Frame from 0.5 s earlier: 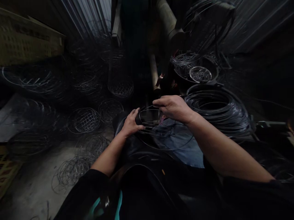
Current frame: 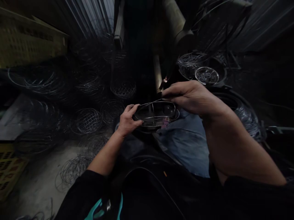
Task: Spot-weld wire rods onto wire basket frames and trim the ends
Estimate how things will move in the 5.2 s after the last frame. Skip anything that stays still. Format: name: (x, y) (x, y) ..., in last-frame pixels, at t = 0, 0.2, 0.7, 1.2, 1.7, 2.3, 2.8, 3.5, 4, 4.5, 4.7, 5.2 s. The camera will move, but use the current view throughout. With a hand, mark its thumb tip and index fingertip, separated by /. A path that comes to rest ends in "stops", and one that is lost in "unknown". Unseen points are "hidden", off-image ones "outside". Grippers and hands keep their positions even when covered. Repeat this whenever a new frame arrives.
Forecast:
round wire basket frame: (155, 118) (157, 109) (161, 103) (161, 96) (160, 91) (161, 90) (164, 91) (163, 95) (159, 93) (161, 95) (160, 95) (160, 92)
thin wire ring: (158, 111) (160, 103) (162, 95) (162, 90) (161, 84) (162, 84) (166, 84) (167, 91) (163, 89) (165, 91) (164, 91) (163, 88)
left hand: (142, 121)/(140, 105) (143, 112)/(145, 96) (146, 105)/(151, 99) (148, 100)/(151, 95) (150, 95)/(152, 90) (151, 94)/(152, 88) (155, 100)/(153, 90) (167, 101)/(161, 95) (162, 98)/(157, 92) (161, 98)/(157, 93) (159, 98)/(156, 94) (158, 92)/(156, 93)
right hand: (163, 101)/(158, 99) (170, 99)/(167, 98) (175, 95)/(175, 94) (174, 88)/(176, 89) (174, 82)/(177, 84) (174, 81)/(176, 82) unknown

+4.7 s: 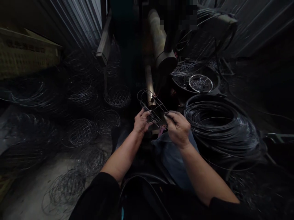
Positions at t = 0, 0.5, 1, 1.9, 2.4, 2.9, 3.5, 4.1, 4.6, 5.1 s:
left hand: (151, 112)/(148, 107) (150, 106)/(149, 106) (155, 119)/(151, 108) (156, 118)/(148, 104) (154, 114)/(148, 106) (154, 114)/(150, 107) (150, 109)/(148, 108) (152, 111)/(151, 112) (146, 105)/(151, 109) (155, 121)/(150, 109)
right hand: (167, 117)/(164, 117) (164, 105)/(161, 106) (172, 125)/(171, 124) (165, 115)/(166, 113) (163, 107)/(159, 109) (165, 111)/(166, 110) (160, 103)/(156, 104) (170, 120)/(170, 118) (161, 104)/(158, 105) (172, 123)/(173, 120)

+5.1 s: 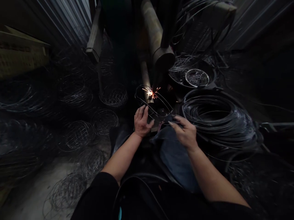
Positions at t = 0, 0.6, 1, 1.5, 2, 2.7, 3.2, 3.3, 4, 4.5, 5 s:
round wire basket frame: (153, 105) (154, 107) (148, 105) (153, 107) (148, 106) (151, 114) (154, 145) (156, 149) (159, 160) stops
thin wire ring: (156, 101) (157, 103) (152, 101) (156, 104) (152, 102) (156, 111) (159, 143) (163, 147) (167, 158) stops
left hand: (154, 120)/(148, 108) (156, 119)/(148, 106) (153, 115)/(144, 103) (154, 117)/(145, 103) (151, 113)/(143, 103) (150, 126)/(143, 110) (149, 150)/(149, 130) (152, 152)/(153, 132) (155, 157)/(158, 138) stops
right hand: (171, 121)/(172, 118) (168, 113)/(165, 114) (163, 104)/(159, 105) (168, 112)/(169, 108) (165, 110)/(166, 110) (168, 116)/(164, 111) (171, 152)/(162, 152) (175, 155)/(167, 158) (175, 160)/(173, 163) (173, 158)/(171, 159) (171, 156)/(169, 156)

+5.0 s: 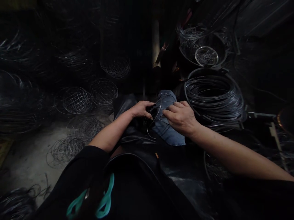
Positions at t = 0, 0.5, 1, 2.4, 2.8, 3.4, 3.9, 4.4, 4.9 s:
round wire basket frame: (156, 120) (157, 119) (157, 117) (158, 113) (159, 113) (158, 114) (158, 116) (156, 116) (159, 117)
thin wire ring: (162, 117) (164, 116) (164, 114) (167, 111) (167, 111) (170, 113) (174, 115) (168, 114) (167, 116)
left hand: (152, 120)/(157, 105) (155, 120)/(158, 104) (150, 116)/(155, 106) (159, 124)/(160, 114) (159, 126)/(161, 115) (159, 128)/(162, 119) (160, 131)/(163, 121) (157, 129)/(159, 119) (157, 132)/(157, 118)
right hand: (167, 112)/(164, 115) (168, 118)/(171, 120) (165, 116)/(170, 118) unknown

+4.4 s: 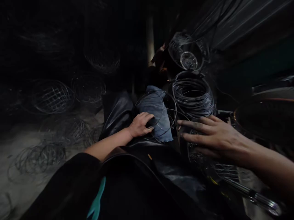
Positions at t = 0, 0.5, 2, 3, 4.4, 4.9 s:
round wire basket frame: (152, 114) (155, 116) (151, 69) (156, 64) (156, 64) (155, 66)
thin wire ring: (163, 113) (163, 114) (156, 66) (160, 61) (160, 61) (159, 64)
left hand: (153, 127)/(154, 117) (153, 130)/(153, 117) (156, 93)/(150, 84) (160, 84)/(153, 77) (159, 78)/(155, 72) (159, 76)/(155, 69)
right hand: (194, 141)/(187, 134) (192, 118)/(176, 120) (163, 71)/(163, 78) (165, 56)/(164, 65) (162, 58)/(163, 63) (161, 66)/(160, 67)

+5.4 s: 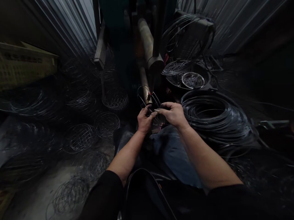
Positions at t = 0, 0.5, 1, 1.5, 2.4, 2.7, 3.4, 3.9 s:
round wire basket frame: (150, 106) (148, 105) (146, 103) (146, 103) (147, 105) (148, 105) (150, 109) (151, 112)
left hand: (156, 112)/(152, 105) (155, 112)/(151, 106) (154, 113)/(149, 105) (152, 106)/(147, 99) (149, 100)/(146, 95) (150, 100)/(147, 96) (154, 107)/(153, 104) (157, 111)/(153, 109)
right hand: (155, 109)/(158, 109) (154, 112)/(156, 110) (154, 113)/(155, 112) (152, 106)/(155, 103) (152, 101)/(153, 103) (152, 100)/(154, 101) (158, 127)/(159, 118) (154, 135)/(153, 125)

